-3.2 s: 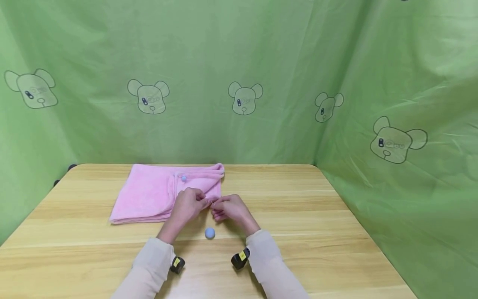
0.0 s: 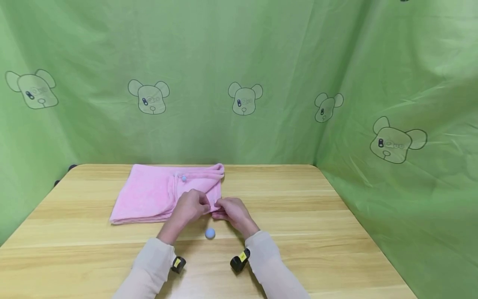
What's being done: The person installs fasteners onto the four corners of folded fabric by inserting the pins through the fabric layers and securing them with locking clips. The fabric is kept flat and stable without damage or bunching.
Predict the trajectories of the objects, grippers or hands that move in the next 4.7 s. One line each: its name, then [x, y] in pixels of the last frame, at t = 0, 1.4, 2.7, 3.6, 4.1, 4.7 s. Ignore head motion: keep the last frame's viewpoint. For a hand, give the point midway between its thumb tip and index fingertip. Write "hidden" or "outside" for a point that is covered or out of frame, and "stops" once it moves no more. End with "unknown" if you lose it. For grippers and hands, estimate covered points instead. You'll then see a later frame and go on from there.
round blue fastener: [211, 233] hidden [215, 197] stops
left hand: [222, 209] [223, 230] [224, 195] stops

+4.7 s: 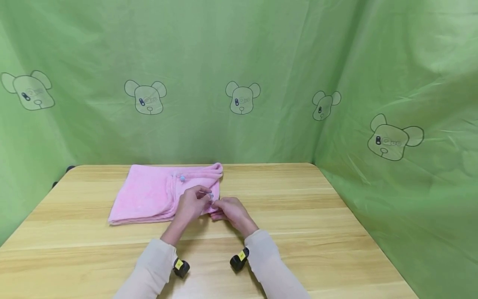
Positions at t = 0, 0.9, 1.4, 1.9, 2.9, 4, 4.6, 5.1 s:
round blue fastener: [182, 179] [182, 179] [182, 179] [182, 179] [182, 179] [182, 179] [184, 178] [207, 196]
left hand: [223, 194] [224, 198] [222, 196] [222, 197] [224, 203] [188, 181] [193, 186] [212, 205]

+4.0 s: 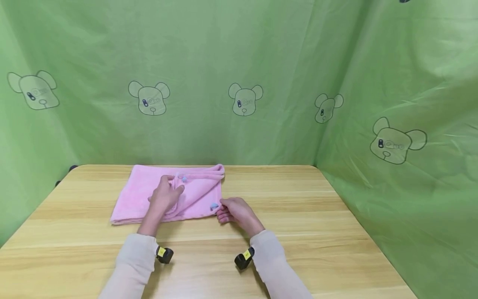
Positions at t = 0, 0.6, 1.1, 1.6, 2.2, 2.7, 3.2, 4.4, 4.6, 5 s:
round blue fastener: [184, 179] [186, 179] [209, 197] [208, 199] [208, 199] [208, 199] [212, 199] [211, 201] [214, 202] [215, 203]
round blue fastener: hidden hidden hidden [193, 193] [191, 192] [200, 195] [200, 198] [204, 204] [206, 205] [210, 206]
left hand: [190, 182] [195, 187] [214, 206] [223, 221] [204, 190] [211, 200] [221, 200] [216, 199] [218, 199] [221, 203]
right hand: [231, 203] [231, 204] [230, 204] [228, 193] [225, 203] [226, 202] [225, 196] [228, 202] [231, 205] [233, 205]

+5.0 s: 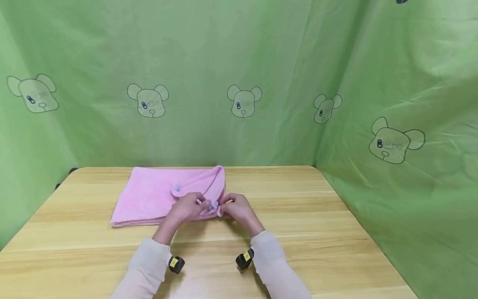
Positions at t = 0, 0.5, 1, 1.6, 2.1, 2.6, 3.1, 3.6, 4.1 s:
round blue fastener: [177, 189] [177, 189] hidden hidden hidden hidden [190, 191] [212, 196] [218, 200]
left hand: [221, 204] [215, 196] [187, 185] [186, 188] [188, 186] [193, 191] [204, 191] [229, 197] [232, 199]

